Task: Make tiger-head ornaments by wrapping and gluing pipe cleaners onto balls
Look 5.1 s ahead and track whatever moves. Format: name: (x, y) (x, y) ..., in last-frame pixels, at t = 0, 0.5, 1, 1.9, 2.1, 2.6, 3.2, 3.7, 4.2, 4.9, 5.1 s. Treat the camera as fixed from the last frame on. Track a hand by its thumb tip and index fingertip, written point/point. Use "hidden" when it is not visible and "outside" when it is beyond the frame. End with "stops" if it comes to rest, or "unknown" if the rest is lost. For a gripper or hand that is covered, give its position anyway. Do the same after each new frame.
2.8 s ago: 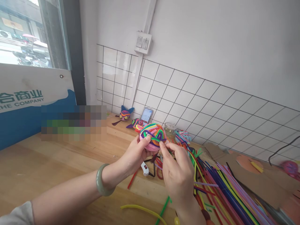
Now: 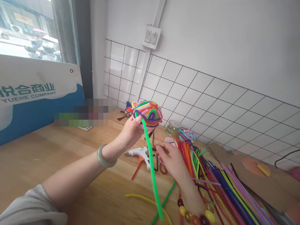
multicolored pipe-cleaner tiger-head ball: (148, 114) (145, 112) (141, 109) (148, 113) stops
white hot glue gun: (141, 154) (141, 149) (186, 135) (175, 151) (175, 151) stops
long green pipe cleaner: (152, 166) (140, 166) (150, 162) (160, 161) (162, 162) stops
left hand: (144, 114)/(152, 111) (138, 113)/(147, 103) (135, 106)/(147, 106) (144, 115)/(150, 113) (145, 117)/(151, 112) (145, 117)/(150, 115) stops
right hand: (156, 146)/(153, 150) (144, 152)/(147, 159) (181, 139)/(171, 146) (164, 155)/(164, 147) (164, 155)/(165, 144) (164, 156)/(165, 142) (164, 155)/(163, 148) stops

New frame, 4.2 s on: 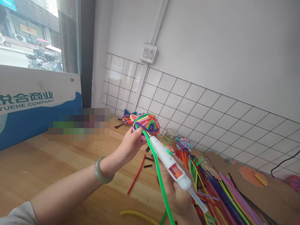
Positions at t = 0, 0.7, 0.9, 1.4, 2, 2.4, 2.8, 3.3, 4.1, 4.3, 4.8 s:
multicolored pipe-cleaner tiger-head ball: (146, 124) (146, 124) (146, 124) (146, 124) (144, 124) (139, 121) (134, 120) (143, 124) (156, 139) (157, 139) (158, 142)
white hot glue gun: (170, 162) (170, 163) (170, 163) (171, 161) (183, 149) (184, 151) (151, 164) (138, 179) stops
long green pipe cleaner: (159, 174) (160, 174) (160, 174) (160, 174) (152, 173) (155, 157) (133, 134) (162, 161) (174, 163) stops
left hand: (143, 126)/(149, 123) (143, 126)/(148, 124) (143, 126)/(148, 124) (143, 126)/(148, 125) (138, 122)/(149, 123) (134, 118)/(144, 121) (127, 112)/(141, 117) (142, 120)/(147, 122) (159, 145)/(154, 133) (160, 146)/(155, 134) (161, 147)/(157, 135)
right hand: (161, 166)/(161, 155) (161, 167)/(162, 155) (161, 167)/(161, 156) (161, 165)/(162, 156) (179, 154)/(166, 156) (190, 151)/(176, 155) (156, 161)/(152, 173) (148, 157)/(148, 162) (167, 155)/(164, 157) (167, 154)/(165, 158) (167, 154)/(166, 159)

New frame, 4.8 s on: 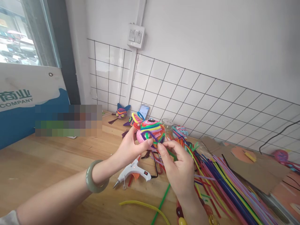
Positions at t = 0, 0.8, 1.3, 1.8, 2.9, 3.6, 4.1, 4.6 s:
long green pipe cleaner: (169, 153) (171, 153) (171, 152) (172, 153) (170, 155) (170, 163) (163, 162) (162, 186)
left hand: (154, 138)/(150, 126) (155, 139)/(152, 128) (156, 139)/(151, 131) (156, 140)/(153, 131) (157, 142)/(154, 130) (151, 134)/(159, 137) (150, 133)/(156, 133) (147, 132)/(157, 132)
right hand: (160, 144)/(159, 149) (161, 145)/(163, 145) (161, 147)/(164, 144) (161, 146)/(165, 144) (159, 147)/(161, 146) (166, 141)/(160, 143) (155, 150)/(150, 141) (159, 152)/(149, 140)

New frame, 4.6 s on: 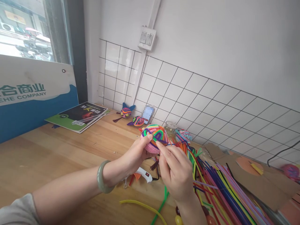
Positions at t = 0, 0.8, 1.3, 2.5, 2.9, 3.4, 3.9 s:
long green pipe cleaner: (166, 187) (166, 193) (166, 164) (158, 182) (170, 150) stops

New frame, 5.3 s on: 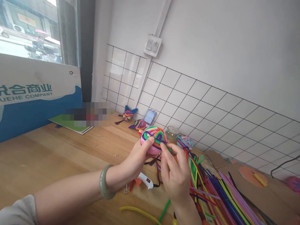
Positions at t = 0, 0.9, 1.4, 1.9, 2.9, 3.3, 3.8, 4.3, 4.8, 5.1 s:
multicolored pipe-cleaner tiger-head ball: (154, 140) (154, 140) (159, 143) (160, 145) (163, 145) (166, 144) (169, 143) (173, 143) (172, 144) (170, 143)
long green pipe cleaner: (169, 150) (172, 165) (176, 164) (177, 165) (175, 178) (177, 175) (177, 174) (179, 176) (181, 158) (179, 159)
left hand: (156, 135)/(161, 137) (157, 138)/(160, 135) (163, 145)/(163, 136) (165, 147)/(167, 140) (163, 142)/(166, 138) (157, 135)/(168, 142) (157, 132)/(154, 133) (140, 116)/(136, 129) (149, 127)/(143, 130) (152, 131)/(144, 137)
right hand: (165, 155)/(161, 142) (167, 155)/(162, 146) (165, 152)/(173, 139) (164, 153)/(174, 136) (169, 150)/(174, 135) (175, 145)/(176, 134) (177, 142)/(182, 134) (177, 145)/(189, 133) (170, 149)/(187, 134) (167, 152)/(185, 134)

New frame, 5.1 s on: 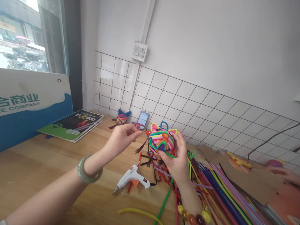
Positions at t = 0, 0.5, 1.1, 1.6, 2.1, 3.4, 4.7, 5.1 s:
multicolored pipe-cleaner tiger-head ball: (161, 142) (163, 142) (160, 142) (159, 144) (158, 144) (163, 141) (148, 134) (147, 133)
long green pipe cleaner: (171, 156) (173, 157) (168, 158) (167, 158) (165, 158) (172, 153) (164, 154) (163, 152)
left hand: (144, 132)/(136, 138) (150, 136)/(146, 135) (152, 142)/(151, 143) (150, 140)/(147, 145) (150, 141)/(149, 145) (145, 131)/(142, 135) (148, 133)/(143, 122) (146, 130)/(145, 123)
right hand: (159, 150)/(174, 132) (161, 150)/(176, 134) (156, 152)/(172, 134) (154, 152)/(171, 134) (153, 152)/(168, 133) (162, 145)/(178, 132) (176, 142)/(176, 137) (168, 144)/(170, 140)

